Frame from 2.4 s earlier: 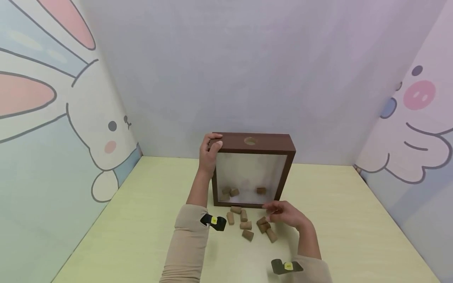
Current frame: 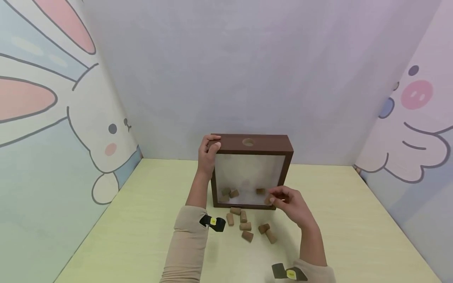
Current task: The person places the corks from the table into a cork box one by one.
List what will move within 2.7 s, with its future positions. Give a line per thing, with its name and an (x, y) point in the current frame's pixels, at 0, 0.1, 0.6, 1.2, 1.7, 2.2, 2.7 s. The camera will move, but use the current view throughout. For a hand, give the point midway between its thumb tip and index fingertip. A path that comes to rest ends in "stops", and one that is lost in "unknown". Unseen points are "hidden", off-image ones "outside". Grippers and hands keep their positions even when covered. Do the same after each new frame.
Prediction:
brown cork: (270, 200) (270, 197) (269, 186) (271, 171) (269, 158) (271, 137) (256, 128)
right hand: (271, 199) (272, 197) (273, 187) (275, 171) (271, 152) (270, 136) (258, 125)

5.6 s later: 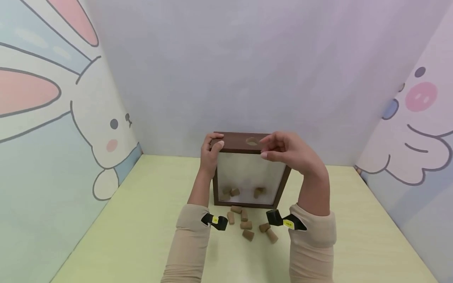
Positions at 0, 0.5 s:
right hand: (263, 151) (266, 171)

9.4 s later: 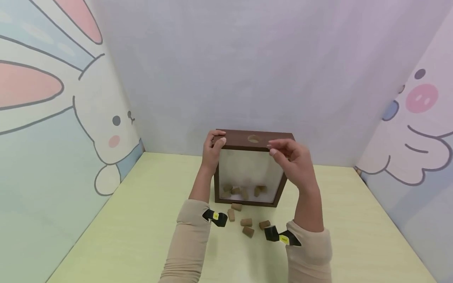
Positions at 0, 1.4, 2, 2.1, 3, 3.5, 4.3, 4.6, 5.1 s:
tan cork: (236, 207) (236, 207) (236, 207) (236, 207) (237, 208) (240, 208) (255, 196) (261, 190) (271, 182)
right hand: (273, 149) (257, 193) (245, 205) (244, 206) (240, 213) (245, 212) (258, 197) (265, 189) (273, 180)

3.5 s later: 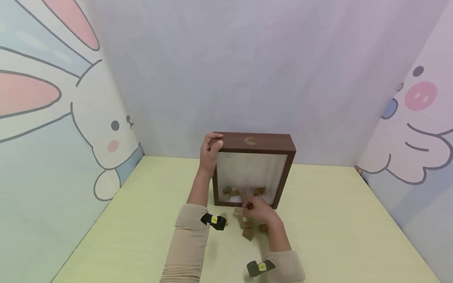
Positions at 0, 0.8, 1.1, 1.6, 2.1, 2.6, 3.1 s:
tan cork: (239, 211) (253, 198) (258, 192) (269, 184) (270, 166) (269, 149) (266, 129)
right hand: (244, 214) (257, 199) (263, 191) (271, 181) (275, 166) (274, 147) (270, 124)

